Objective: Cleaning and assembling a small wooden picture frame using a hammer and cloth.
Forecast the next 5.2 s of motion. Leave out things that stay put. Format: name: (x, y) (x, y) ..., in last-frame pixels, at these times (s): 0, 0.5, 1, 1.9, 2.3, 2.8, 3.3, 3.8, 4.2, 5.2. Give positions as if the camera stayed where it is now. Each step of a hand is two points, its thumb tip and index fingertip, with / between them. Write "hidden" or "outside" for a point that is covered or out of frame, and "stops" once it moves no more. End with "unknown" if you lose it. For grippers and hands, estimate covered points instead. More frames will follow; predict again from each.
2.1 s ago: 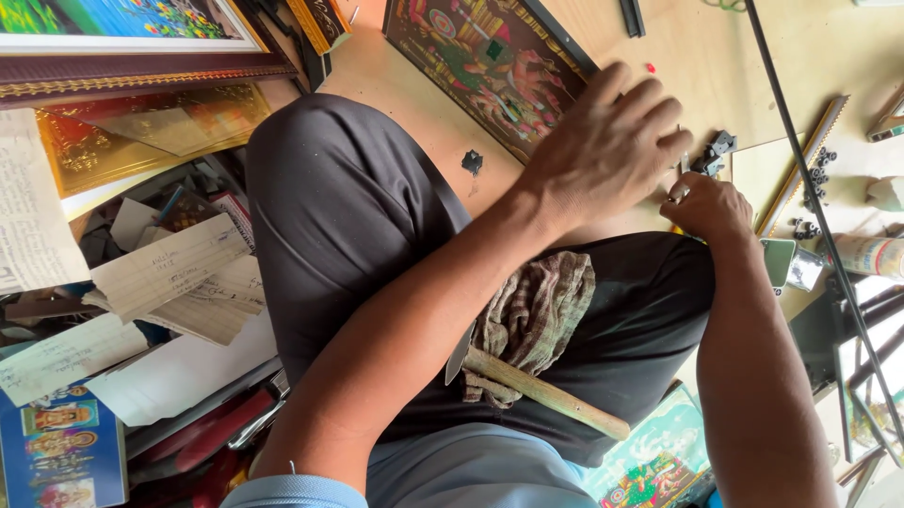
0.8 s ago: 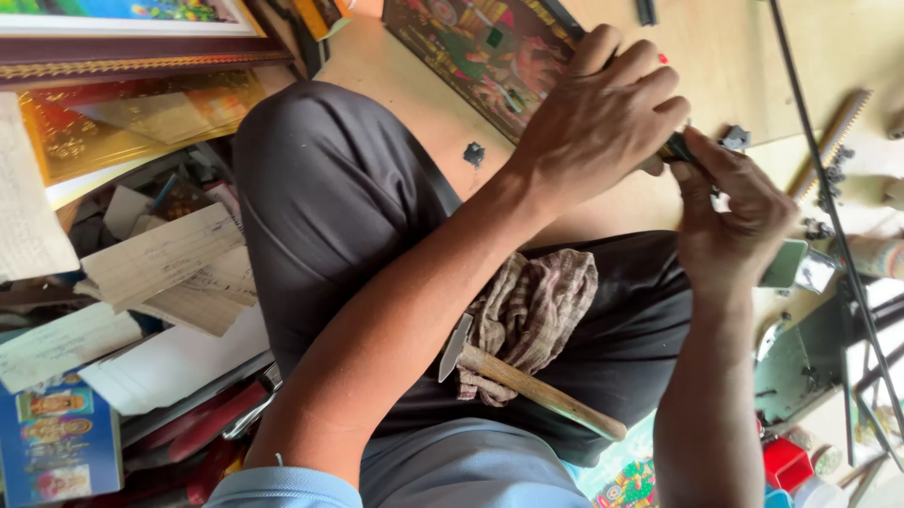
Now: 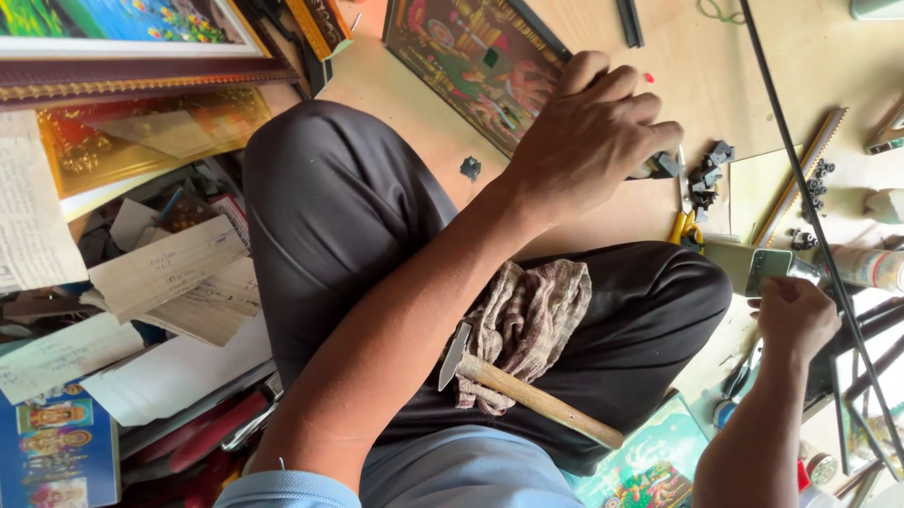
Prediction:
small black-framed deity picture: (501, 73) (498, 68) (498, 67) (488, 67) (490, 77) (490, 77) (483, 75) (501, 70) (494, 69) (495, 80)
left hand: (646, 130)/(664, 134) (646, 128)/(659, 137) (642, 127)/(658, 131) (662, 178)/(651, 131) (668, 182)/(648, 129) (665, 181)/(648, 128) (664, 165)/(653, 123) (666, 177)/(655, 134) (666, 178)/(656, 124) (661, 185)/(653, 128)
right hand: (769, 282)/(768, 282) (755, 273)/(754, 266) (784, 284)/(778, 277) (725, 156)/(726, 163) (684, 151)/(693, 157) (669, 157)/(679, 157) (668, 166)/(672, 157) (683, 174)/(694, 163) (535, 374)/(535, 343) (782, 305)/(770, 301)

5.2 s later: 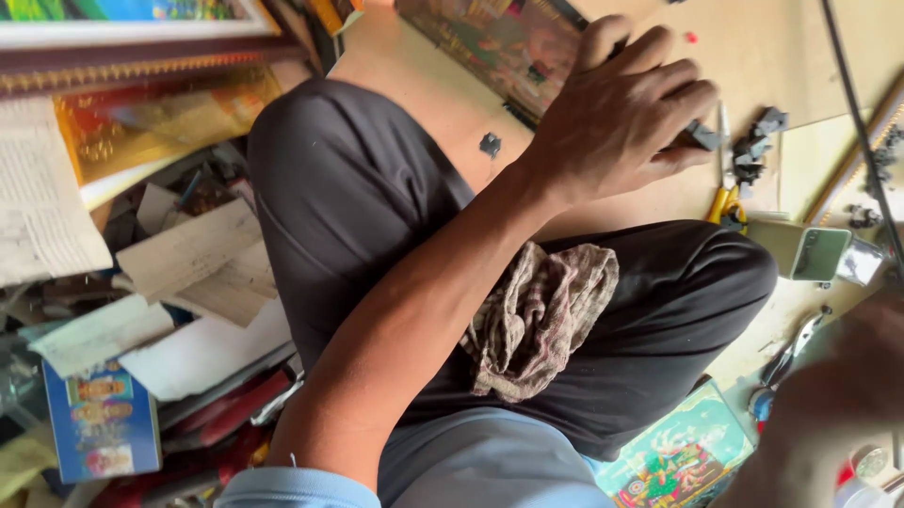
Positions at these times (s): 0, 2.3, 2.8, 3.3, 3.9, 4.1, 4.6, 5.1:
small black-framed deity picture: (523, 49) (529, 22) (536, 7) (589, 36) (744, 97) (741, 100) (725, 116) (617, 90)
black plastic corner piece: (702, 137) (717, 129) (731, 125) (795, 56) outside outside outside outside
left hand: (706, 165)/(700, 100) (705, 139)/(716, 111) (715, 103)/(730, 94) (768, 100)/(761, 43) (691, 1)/outside outside outside (777, 131)/(803, 98)

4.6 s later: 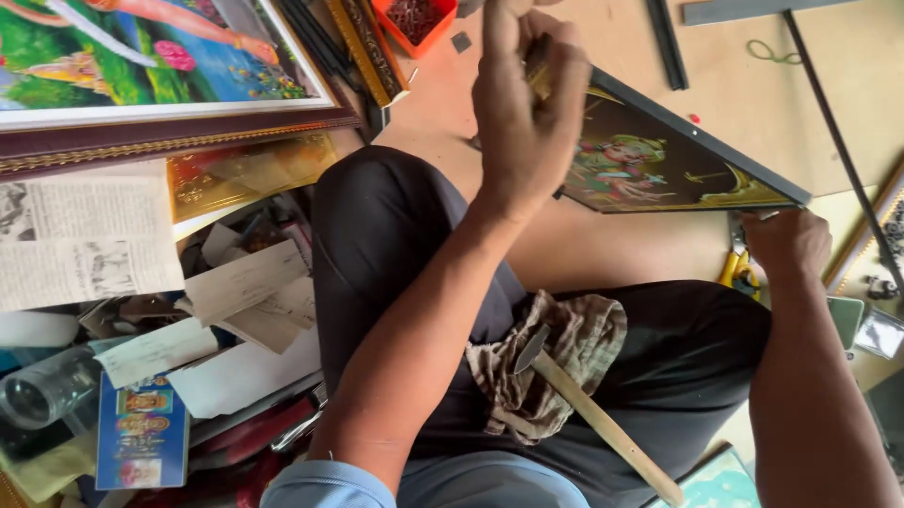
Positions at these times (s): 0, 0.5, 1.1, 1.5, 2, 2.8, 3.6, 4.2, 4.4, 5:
small black-framed deity picture: (643, 152) (582, 141) (561, 126) (548, 125) (549, 120) (532, 132) (549, 139) (525, 102) (486, 117) (540, 142)
black plastic corner piece: (560, 52) (538, 55) (539, 39) (540, 27) (541, 12) (513, 29) (518, 35) stops
black plastic corner piece: hidden hidden (737, 213) (753, 204) (722, 205) hidden (706, 203) hidden hidden hidden
left hand: (573, 35)/(564, 14) (713, 172)/(727, 145) (695, 193)/(706, 155) (702, 196)/(701, 166) (701, 174)/(710, 164) (657, 179)/(665, 172) (684, 209)/(707, 183) (676, 183)/(709, 140) (667, 194)/(705, 173) (688, 215)/(699, 194)
right hand: (734, 215)/(757, 213) (783, 202)/(788, 194) (749, 226)/(751, 212) (762, 221)/(770, 198) (720, 208)/(739, 184) unknown

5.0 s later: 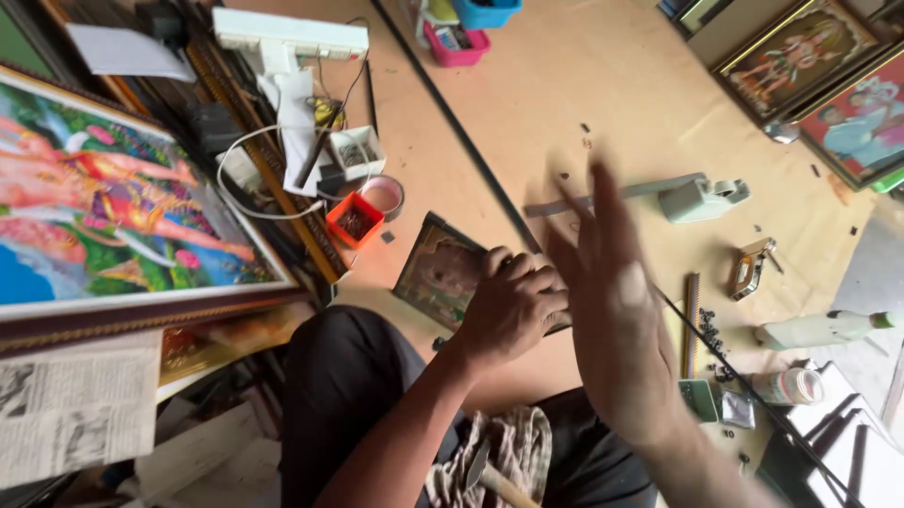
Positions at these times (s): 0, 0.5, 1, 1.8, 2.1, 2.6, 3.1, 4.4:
small black-framed deity picture: (459, 279) (471, 292) (482, 287) (468, 264) (461, 267) (469, 273) (467, 263) (466, 261)
wooden-handled hammer: (508, 490) (508, 490) (508, 490) (508, 490) (508, 490) (508, 490) (508, 490) (524, 466)
black plastic corner piece: hidden (559, 329) (561, 328) (580, 306) stops
left hand: (565, 317)/(568, 302) (572, 349)/(564, 314) (569, 340)/(566, 298) (593, 327)/(565, 289) (594, 324)/(567, 291) (593, 319)/(572, 288) (588, 315)/(572, 279) (592, 311)/(567, 281)
right hand: (602, 282)/(622, 162) (694, 390)/(697, 389) (667, 403)/(663, 399) (712, 394)/(713, 394) (717, 398)/(718, 397) (648, 313)/(651, 319) (594, 304)/(602, 304) (529, 489)/(533, 447)

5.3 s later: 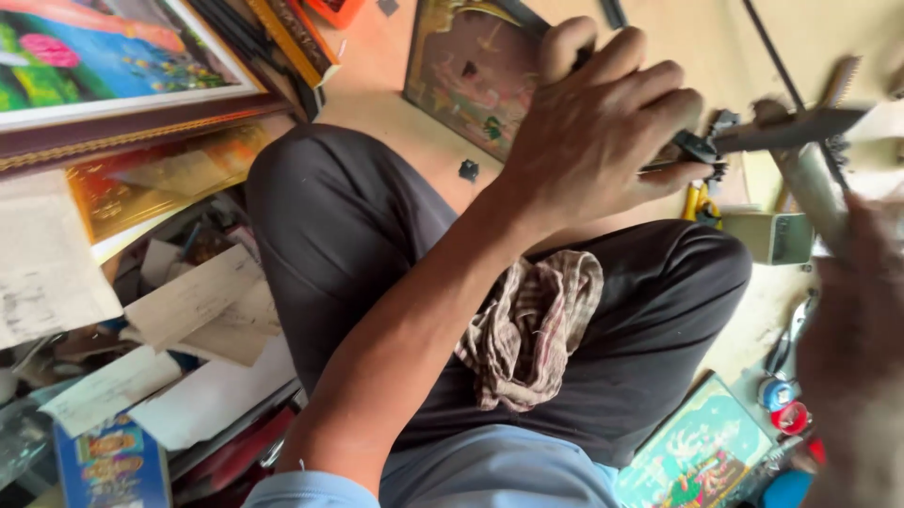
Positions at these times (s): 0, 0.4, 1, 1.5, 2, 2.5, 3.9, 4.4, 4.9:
small black-framed deity picture: (501, 82) (516, 78) (633, 110) (692, 164) (695, 156) (681, 148) (622, 142) (618, 149) (682, 144)
wooden-handled hammer: (816, 190) (685, 282) (574, 359) stops
black plastic corner piece: (695, 147) (707, 146) (660, 49) hidden hidden hidden hidden hidden hidden
left hand: (711, 167)/(685, 115) (711, 169)/(679, 114) (659, 96)/(651, 57) (616, 120)/(609, 97) (606, 127)/(610, 102) (597, 110)/(604, 97) (602, 118)/(605, 105) (600, 121)/(598, 111) (610, 118)/(605, 109)
right hand: (805, 257)/(840, 207) (831, 322)/(839, 290) (704, 330)/(705, 310) (775, 240)/(784, 233) (825, 236)/(819, 237) outside (623, 109)/(621, 113) (632, 126)/(628, 129) (578, 356)/(584, 322)

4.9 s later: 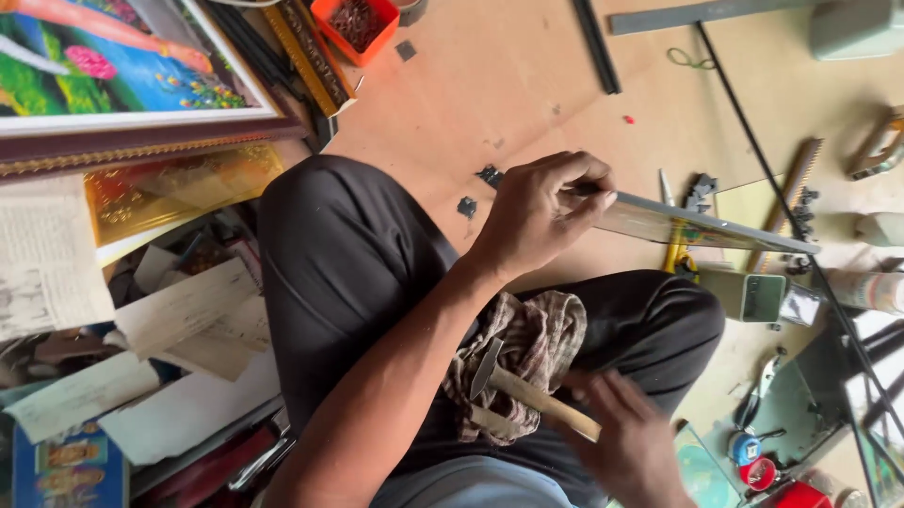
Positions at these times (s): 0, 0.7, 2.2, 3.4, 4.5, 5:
small black-framed deity picture: (671, 226) (663, 224) (685, 222) (506, 136) (504, 135) (497, 139)
wooden-handled hammer: (554, 409) (692, 267) (670, 250) hidden hidden hidden
black plastic corner piece: hidden hidden hidden hidden (689, 257) (650, 224)
left hand: (607, 194)/(602, 185) (598, 195)/(598, 189) (586, 194)/(594, 172) (605, 207)/(619, 172) (638, 255)/(628, 187) (627, 195)/(619, 191)
right hand: (562, 412)/(570, 379) (717, 322)/(733, 291) (717, 310)/(728, 272) (695, 237)/(706, 219) (715, 240)/(727, 241) (654, 235)/(662, 212)

